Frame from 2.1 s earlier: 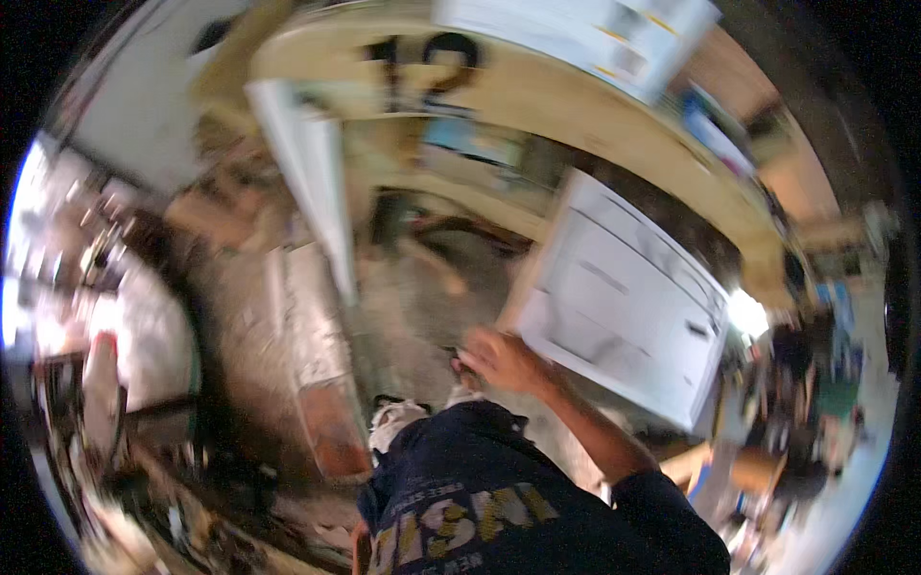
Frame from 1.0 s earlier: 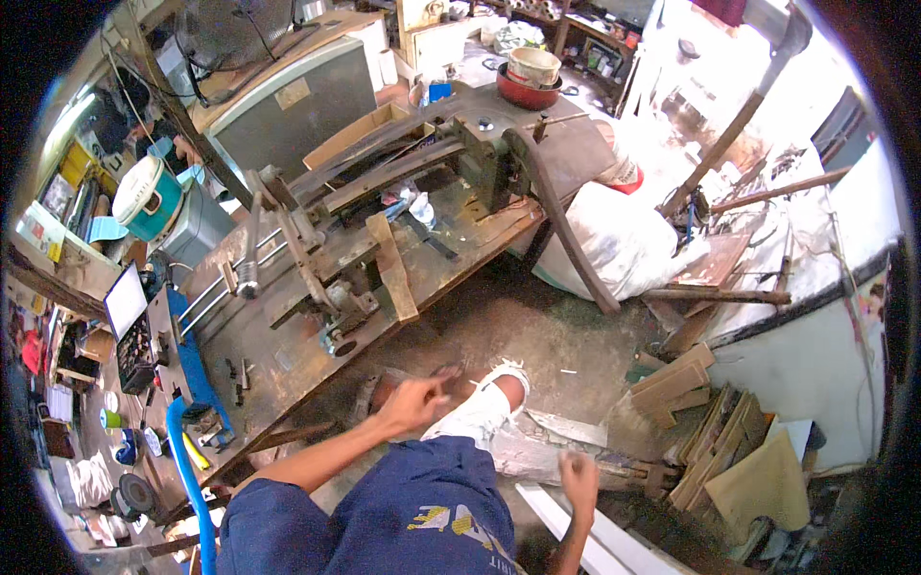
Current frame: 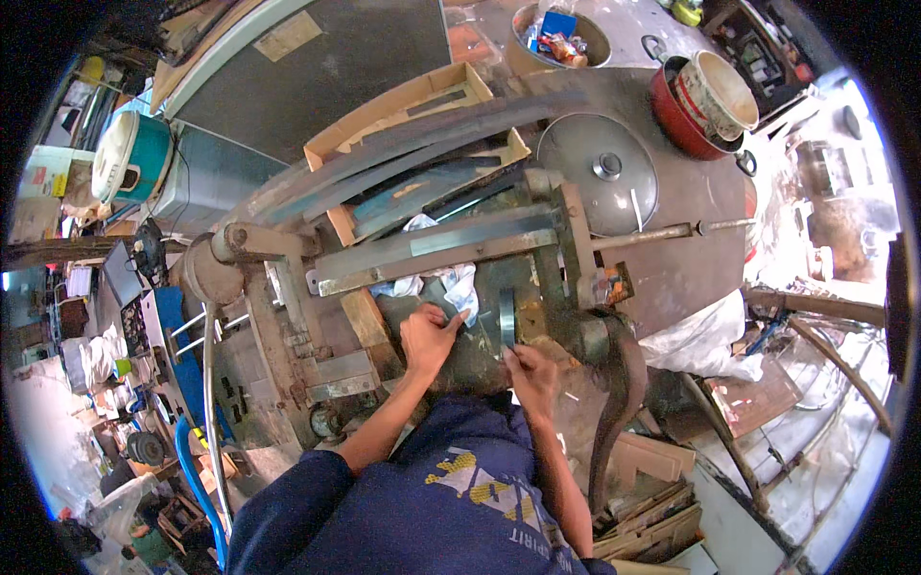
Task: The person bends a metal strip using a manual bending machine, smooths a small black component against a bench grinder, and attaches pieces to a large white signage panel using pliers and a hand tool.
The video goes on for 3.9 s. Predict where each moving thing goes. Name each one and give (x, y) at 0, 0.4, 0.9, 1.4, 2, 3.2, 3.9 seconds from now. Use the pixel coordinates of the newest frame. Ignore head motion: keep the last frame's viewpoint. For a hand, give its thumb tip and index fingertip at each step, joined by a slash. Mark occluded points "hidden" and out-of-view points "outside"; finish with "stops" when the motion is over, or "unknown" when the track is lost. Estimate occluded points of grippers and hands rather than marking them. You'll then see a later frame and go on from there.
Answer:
short dark metal strip: hidden (432, 308) (444, 325) (460, 281) (514, 279) (490, 310) (473, 295)
long dark metal strip: (468, 234) (468, 234) (462, 215) (471, 274) (479, 332) stops
rusty shear lever: (619, 410) (619, 410) (619, 410) (619, 410) (619, 410) (638, 424) (585, 438)
left hand: (462, 316)/(438, 319) (427, 331)/(415, 327) (442, 356)/(438, 349) (446, 307)/(451, 298) (492, 288)/(496, 282) (463, 295)/(478, 292) (465, 347)/(476, 332)
right hand: (508, 356)/(510, 353) (481, 301)/(481, 283) (427, 225)/(427, 221) (458, 360)/(466, 344) (593, 449)/(600, 444) (651, 529)/(667, 539) (603, 517)/(612, 527)

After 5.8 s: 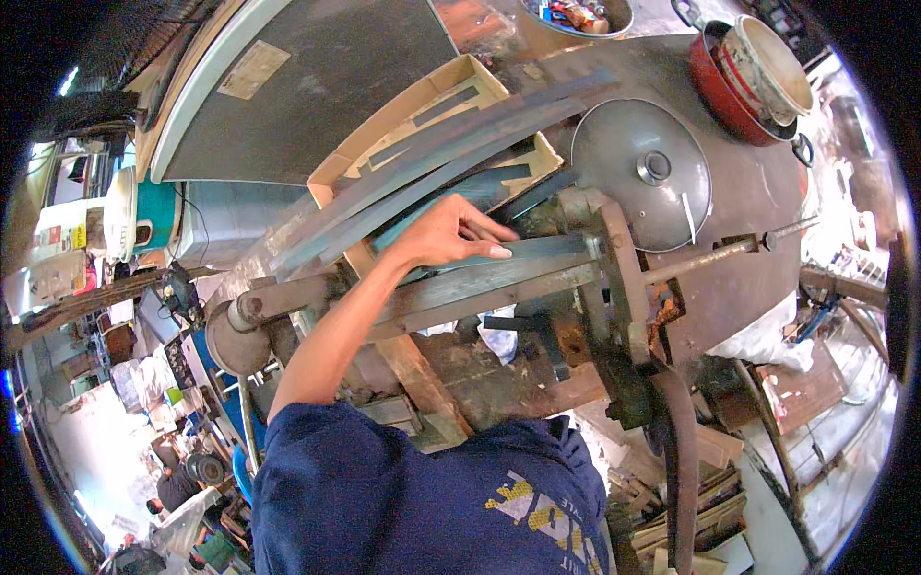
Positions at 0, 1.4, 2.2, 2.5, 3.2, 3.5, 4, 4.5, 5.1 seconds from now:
dark steel strip workpiece: (532, 197) (524, 204) (564, 120) (589, 229) (523, 266) (512, 263) (622, 233) (549, 242) (654, 354)
rusty shear lever: (681, 460) (689, 452) (694, 448) (680, 458) (682, 478) (683, 480) (671, 475) (632, 407) (650, 464)
left hand: (504, 257)/(515, 230) (463, 231)/(462, 225) (505, 164)/(511, 151) (527, 244)/(534, 230) (458, 281)/(478, 265) (443, 289)/(455, 251) (546, 255)/(529, 251) (523, 237)/(505, 232) (638, 396)/(635, 361)
right hand: (671, 569)/outside (668, 565)/outside (674, 556)/outside (656, 553)/outside outside/(691, 573) outside outside (621, 469)/(636, 471) (635, 529)/(659, 525)

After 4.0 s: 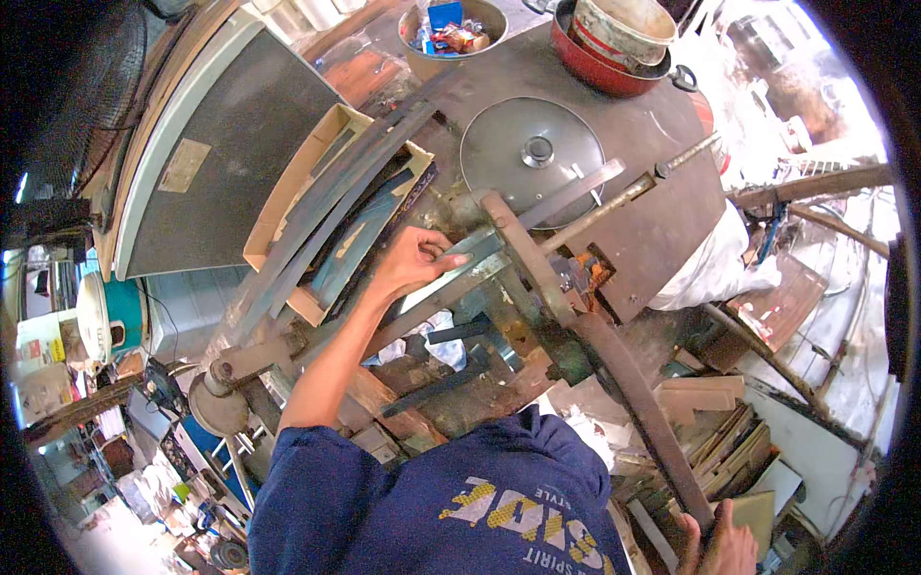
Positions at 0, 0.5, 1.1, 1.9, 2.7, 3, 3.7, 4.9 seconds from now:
dark steel strip workpiece: (525, 220) (460, 248) (554, 296) outside outside outside (201, 484) (209, 472)
rusty shear lever: (643, 417) (599, 376) (623, 415) hidden hidden (613, 456) stops
blue bending machine lever: (278, 567) (278, 567) (278, 567) (278, 567) (278, 567) (278, 567) (283, 568) (278, 547)
left hand: (464, 261)/(449, 263) (436, 251)/(422, 252) (555, 344)/(555, 320) outside outside outside (202, 494)/(200, 487) (209, 477)/(208, 475)
right hand: (688, 524)/(706, 520) (613, 438)/(629, 436) (644, 488)/(668, 476) outside outside outside outside outside

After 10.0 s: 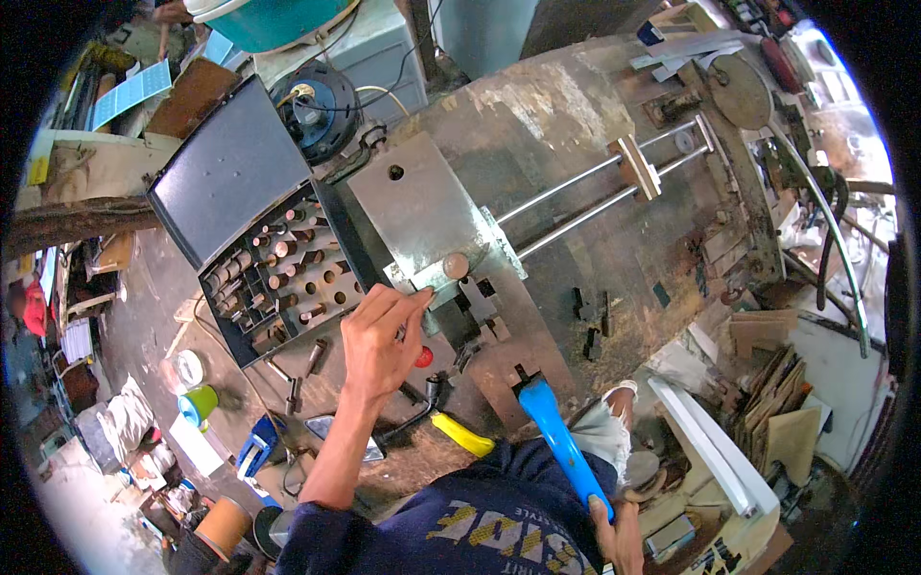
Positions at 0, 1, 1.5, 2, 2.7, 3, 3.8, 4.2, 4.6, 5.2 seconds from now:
dark steel strip workpiece: (443, 285) (446, 282) (451, 281) (452, 281) (444, 282) (436, 282) (426, 281) (421, 277) (420, 274) (438, 301)
left hand: (415, 308)/(424, 293) (421, 305)/(432, 290) (430, 297)/(437, 285) (435, 293)/(440, 283) (409, 292)/(419, 281) (391, 291)/(408, 276) (366, 271)/(391, 257) (363, 254)/(389, 244) (372, 244)/(390, 236) (373, 300)/(379, 301)

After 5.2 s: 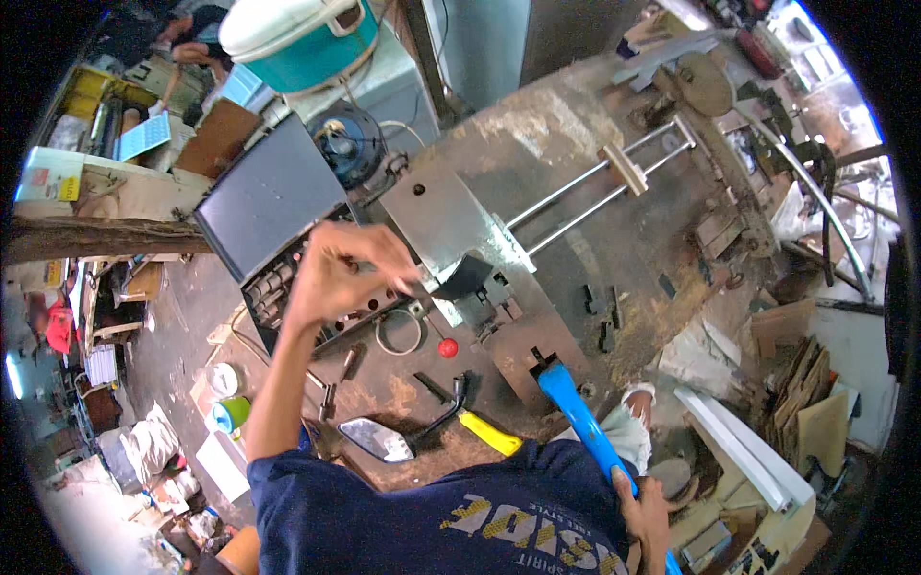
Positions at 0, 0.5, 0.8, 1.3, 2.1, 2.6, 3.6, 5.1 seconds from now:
dark steel strip workpiece: (460, 279) (541, 532) outside (513, 571) outside outside outside (387, 530)
blue bending machine lever: (593, 438) (626, 501) stops
left hand: (407, 280)/(413, 278) (495, 521)/(499, 519) (453, 548)/(448, 546) (404, 507)/(365, 503) (358, 542)/(352, 515) (325, 534)/(353, 514) outside (328, 530)/(344, 515)
right hand: (616, 474)/(635, 490) (540, 562)/(540, 546) outside (515, 574)/(511, 565) outside outside outside (399, 534)/(395, 527)

